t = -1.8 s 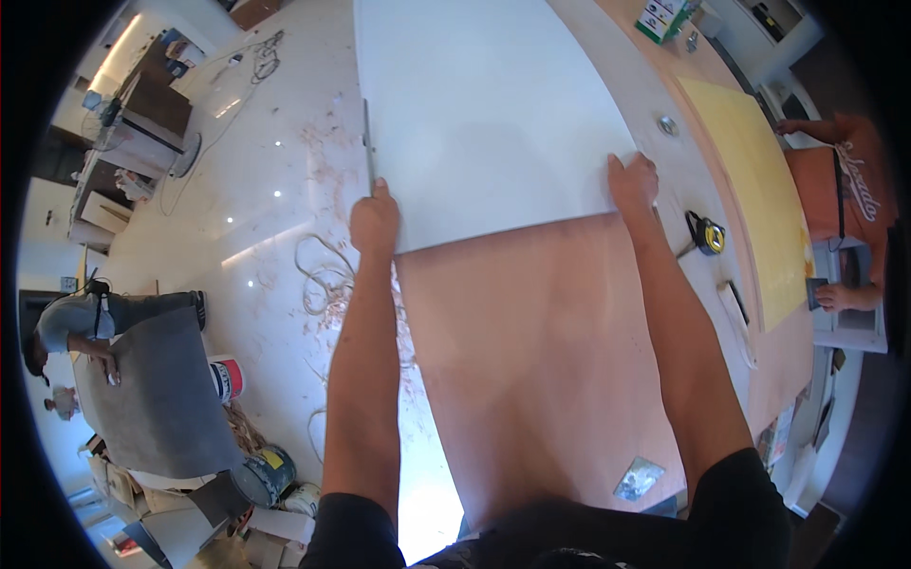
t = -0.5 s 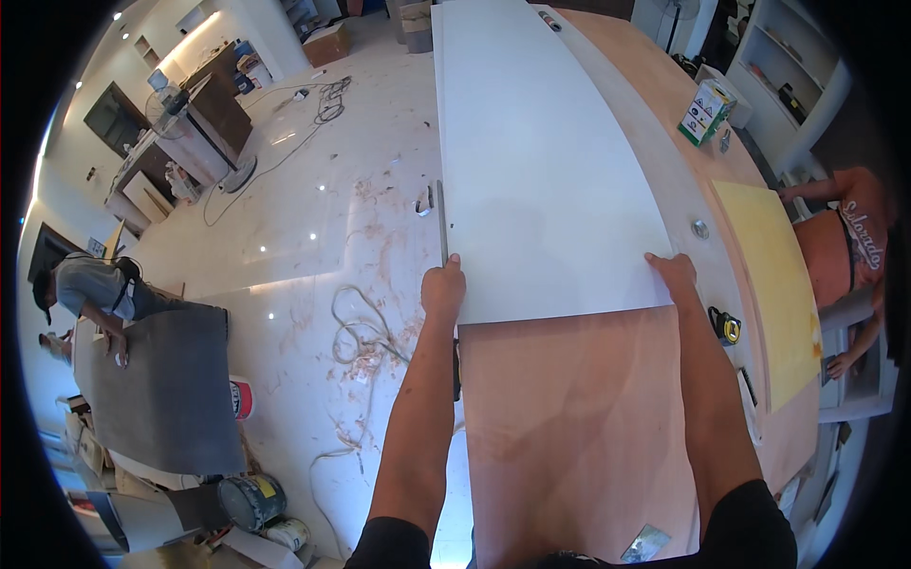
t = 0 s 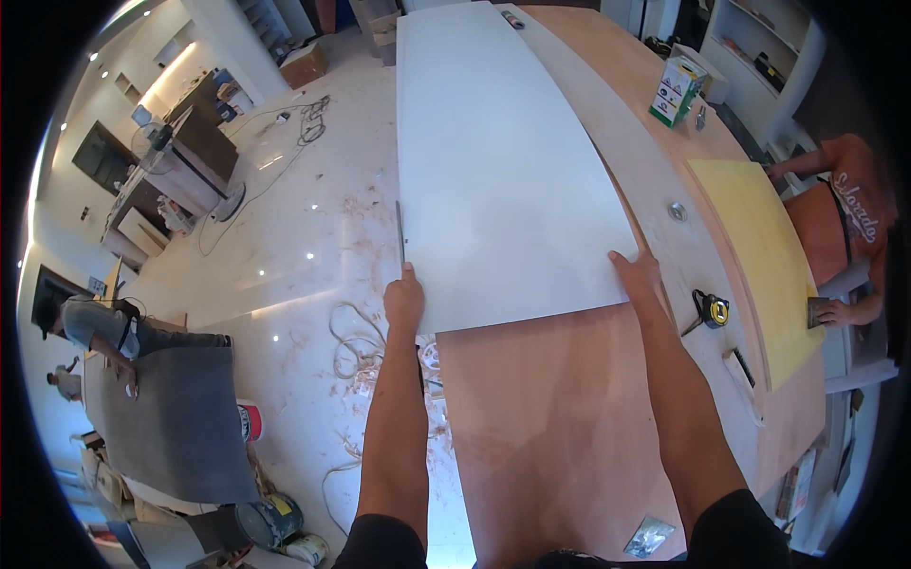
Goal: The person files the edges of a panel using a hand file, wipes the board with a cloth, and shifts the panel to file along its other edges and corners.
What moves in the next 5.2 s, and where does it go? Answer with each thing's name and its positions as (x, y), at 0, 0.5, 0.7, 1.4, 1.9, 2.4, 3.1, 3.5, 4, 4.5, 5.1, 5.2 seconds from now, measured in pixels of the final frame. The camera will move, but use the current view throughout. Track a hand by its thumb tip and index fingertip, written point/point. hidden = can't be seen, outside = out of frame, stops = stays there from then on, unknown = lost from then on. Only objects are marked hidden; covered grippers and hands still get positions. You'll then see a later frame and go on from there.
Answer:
white laminate panel with small dark spot: (495, 178) (503, 193) (508, 211) (520, 291) (547, 358) (553, 394) (551, 385) (545, 389) (565, 452) (555, 455) (572, 487) (564, 497)
hand file with black and yellow handle: (403, 259) (408, 304) (410, 336) (423, 449) (430, 510) (421, 503) (412, 507) (412, 521) (414, 530) (427, 516) (437, 547) (436, 554)
shiny square metal scraper: (649, 536) (649, 536) (649, 536) (649, 536) (649, 536) (649, 536) (674, 556) (720, 484) stops
left hand: (408, 263)/(408, 290) (414, 314)/(415, 338) (418, 346)/(417, 366) (430, 461)/(425, 469) (438, 519)/(433, 523) (430, 504)/(432, 509) (419, 509)/(420, 515) (419, 509)/(428, 512) (423, 515)/(421, 523) (440, 501)/(437, 502) (452, 539)/(435, 541) (452, 547)/(435, 550)
right hand: (610, 255)/(637, 257) (624, 302)/(648, 298) (628, 330)/(651, 325) (637, 435)/(662, 425) (639, 492)/(662, 479) (662, 499)/(664, 493) (666, 554)/(664, 557) (724, 486)/(722, 487) (656, 489)/(665, 481) (652, 487)/(663, 482) (653, 513)/(666, 513) (652, 519)/(665, 519)

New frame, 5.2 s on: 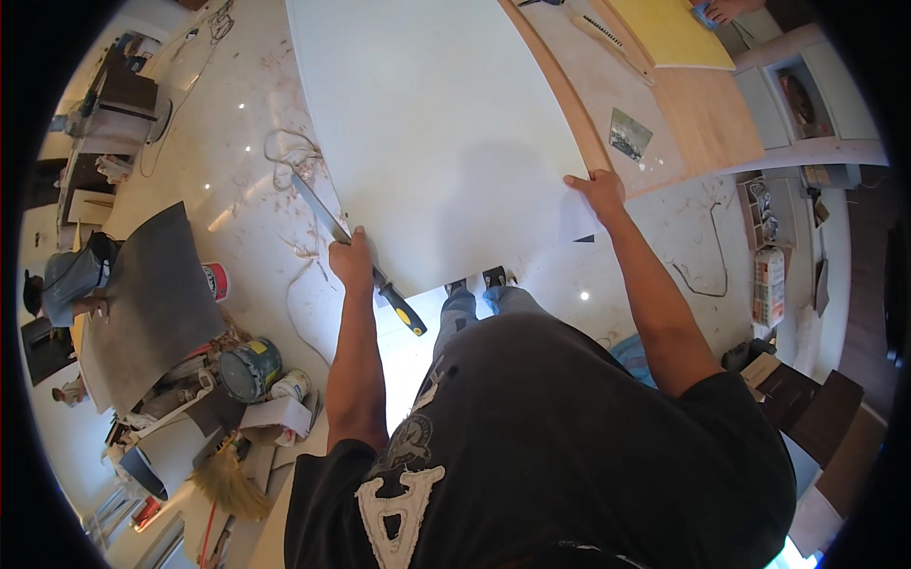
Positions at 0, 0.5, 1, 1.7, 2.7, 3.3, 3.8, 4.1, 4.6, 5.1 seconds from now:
white laminate panel with small dark spot: (434, 114) (429, 104) (415, 66) (425, 78) (447, 67) stops
white laminate panel: hidden hidden hidden hidden (486, 245) (487, 246) (500, 228) (527, 215) (528, 215) (533, 210)
hand file with black and yellow handle: (350, 245) (361, 260) (374, 273) (367, 239) (346, 265) (329, 265) (514, 267) (548, 247) (542, 245) (543, 237)
left hand: (361, 226)/(351, 245) (378, 258)/(364, 272) (391, 274)/(374, 286) (385, 242)/(365, 253) (362, 254)/(359, 264) (344, 266)/(350, 273) (497, 273)/(491, 266) (536, 254)/(530, 243) (534, 254)/(524, 245) (537, 244)/(527, 238)
right hand: (567, 181)/(586, 189) (584, 210)/(604, 207) (598, 230)/(598, 255) (595, 197)/(598, 221) (595, 211)/(587, 210) (587, 221)/(587, 224) (565, 201)/(577, 213) (559, 200)/(568, 212) stops

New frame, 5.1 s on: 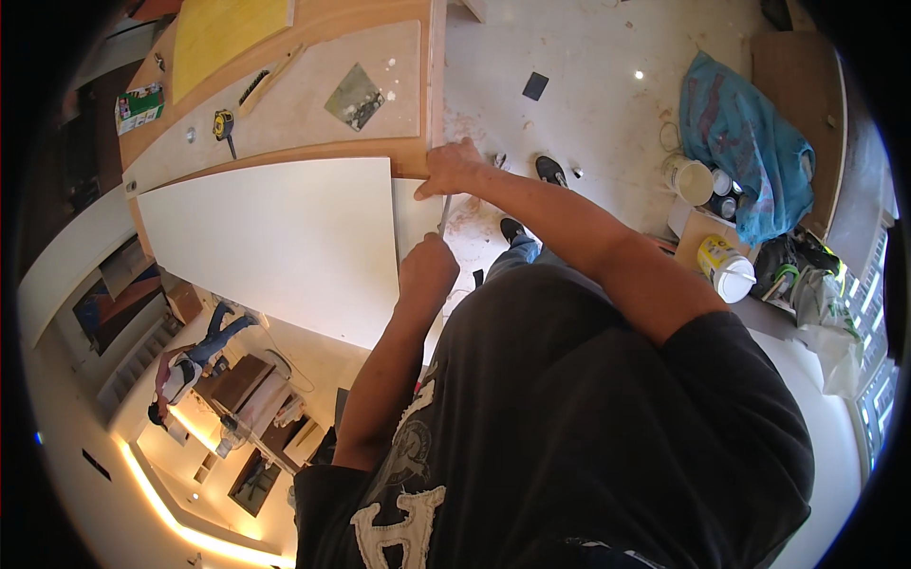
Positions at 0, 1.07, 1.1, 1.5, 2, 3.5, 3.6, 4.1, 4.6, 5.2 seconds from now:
white laminate panel: (413, 230) (419, 268) (418, 269) (425, 265) (426, 270) (418, 265) stops
hand file with black and yellow handle: (438, 238) (442, 311) (441, 319) (418, 346) (407, 328) (425, 292) (430, 285) (419, 297) (425, 292) (438, 286)
left hand: (438, 253)/(432, 253) (449, 319)/(435, 328) (447, 327)/(433, 335) (427, 349)/(425, 360) (414, 333)/(413, 338) (425, 305)/(416, 304) (430, 296)/(423, 295) (421, 308)/(411, 306) (425, 304)/(417, 305) (435, 304)/(430, 301)
right hand: (421, 198)/(443, 176) (420, 193)/(444, 189) (420, 193)/(445, 189) (438, 215)/(445, 216) (448, 222)/(453, 221) (457, 248)/(449, 202) (461, 241)/(453, 197) (450, 254)/(448, 204) (455, 252)/(453, 205) (468, 251)/(462, 212)

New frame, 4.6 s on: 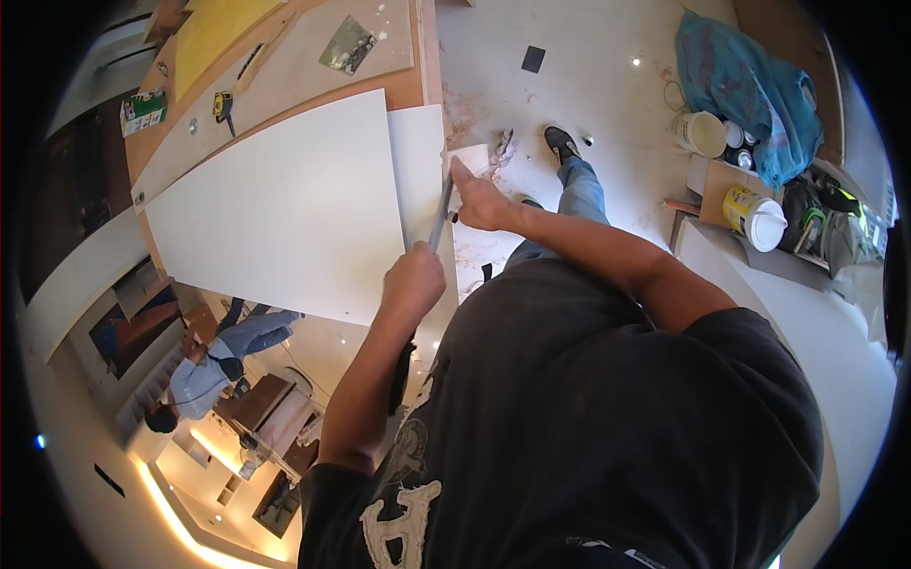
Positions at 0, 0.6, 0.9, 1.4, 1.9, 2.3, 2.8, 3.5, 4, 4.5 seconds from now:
white laminate panel: (419, 211) (419, 211) (419, 211) (419, 211) (419, 211) (419, 211) (422, 256) (431, 250) (430, 220) (430, 220)
hand file with black and yellow handle: (433, 246) (448, 244) (435, 283) (449, 266) (451, 279) (456, 275) (378, 354) (406, 386) (448, 334) (444, 306)
left hand: (434, 259)/(425, 264) (447, 263)/(441, 263) (437, 292)/(429, 297) (445, 285)/(440, 283) (448, 302)/(443, 300) (453, 293)/(447, 295) (384, 354)/(392, 360) (410, 386)/(412, 383) (450, 341)/(443, 342) (442, 319)/(435, 316)
right hand: (464, 205)/(457, 157) (479, 208)/(468, 169) (475, 230)/(462, 184) (481, 223)/(468, 180) (478, 241)/(470, 196) (480, 236)/(476, 195) (458, 289)/(454, 295) (452, 296)/(454, 299) (478, 253)/(476, 247) (456, 238)/(453, 224)

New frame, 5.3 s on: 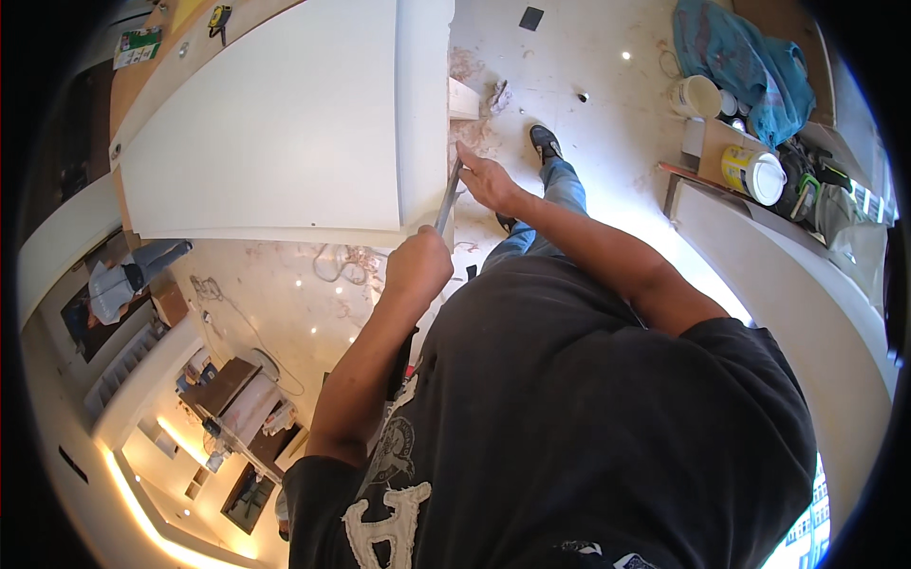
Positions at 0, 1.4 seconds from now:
right hand: (459, 168)/(457, 141) (470, 195)/(459, 156)

